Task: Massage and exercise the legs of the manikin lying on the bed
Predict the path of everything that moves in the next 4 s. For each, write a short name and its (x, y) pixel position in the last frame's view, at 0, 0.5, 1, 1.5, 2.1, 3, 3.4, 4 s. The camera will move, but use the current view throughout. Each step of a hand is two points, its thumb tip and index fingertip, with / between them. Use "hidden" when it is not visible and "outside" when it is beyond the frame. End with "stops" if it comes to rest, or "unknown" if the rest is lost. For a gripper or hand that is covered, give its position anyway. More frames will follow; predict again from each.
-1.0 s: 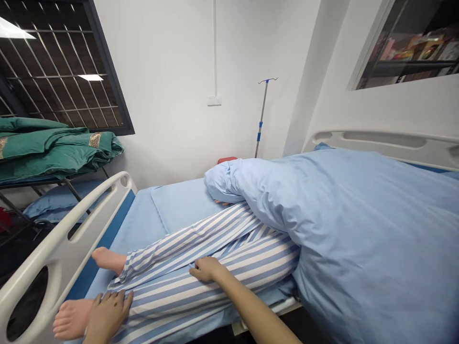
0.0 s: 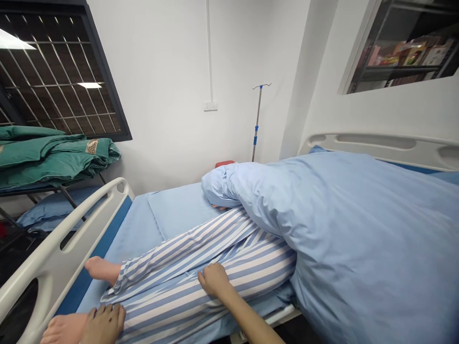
manikin leg in striped pajamas: (190, 245) (190, 245) (190, 245) (190, 245) (188, 239) (195, 219) (204, 200) (208, 195)
right hand: (200, 270)/(206, 275) (200, 270)/(204, 273) (201, 271)/(205, 277) (200, 271)/(204, 275) (181, 274)/(185, 273) (183, 237)/(180, 237) (197, 217)/(195, 214) (205, 214)/(206, 213)

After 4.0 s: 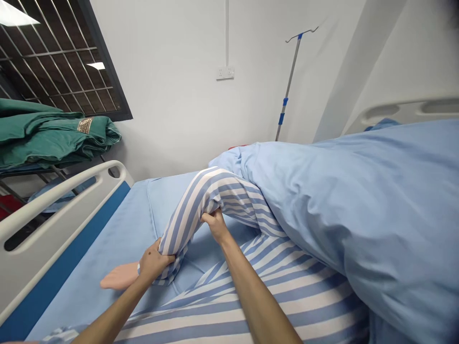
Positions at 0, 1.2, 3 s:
manikin leg in striped pajamas: (208, 187) (194, 200) (191, 204)
left hand: (169, 254)/(167, 240) (117, 247)/(122, 230) unknown
right hand: (201, 216)/(204, 215) (181, 227)/(180, 212) (177, 233)/(174, 222)

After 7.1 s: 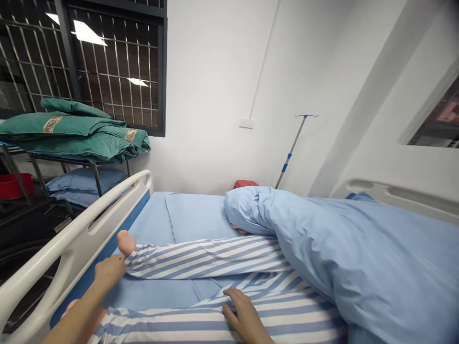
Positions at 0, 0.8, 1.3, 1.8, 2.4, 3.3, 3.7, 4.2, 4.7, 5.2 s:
manikin leg in striped pajamas: (222, 323) (212, 334) (215, 343) (252, 304) (262, 292) (228, 337) outside (257, 303) (261, 298) (253, 315)
left hand: (127, 265)/(126, 267) (124, 339)/(143, 311) (113, 343)/(137, 313) (154, 336)/(164, 300) (180, 342)/(185, 324) outside/(143, 308) outside/(141, 319) (159, 343)/(172, 305) outside/(183, 320) (147, 336)/(164, 297)
right hand: (226, 305)/(221, 295) outside outside outside outside outside outside outside outside outside

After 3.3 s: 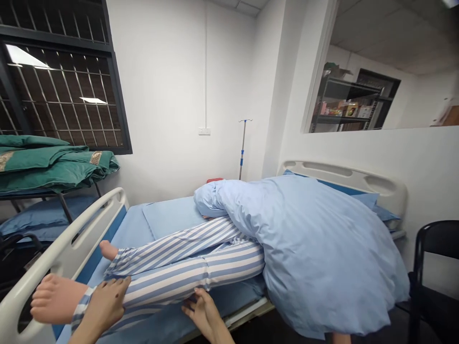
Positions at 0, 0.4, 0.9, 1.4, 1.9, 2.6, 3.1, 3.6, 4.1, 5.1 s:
manikin leg in striped pajamas: (190, 275) (193, 281) (208, 252) (212, 250) (205, 259) (194, 280) (212, 249) (214, 252) (197, 269) (189, 284)
left hand: (115, 303)/(131, 281) (113, 310)/(131, 288) (147, 299)/(154, 277) (159, 300)/(164, 284) (137, 295)/(146, 272) (117, 308)/(134, 285) (157, 296)/(163, 278) (164, 299)/(168, 283) (128, 306)/(138, 287) (117, 310)/(131, 293)
right hand: (198, 291)/(197, 290) (197, 297)/(195, 296) (212, 272)/(213, 268) (211, 271)/(212, 268) (211, 277)/(213, 276) (203, 298)/(203, 296) (218, 268)/(218, 264) (216, 270)/(218, 268) (204, 281)/(205, 281) (189, 294)/(190, 294)

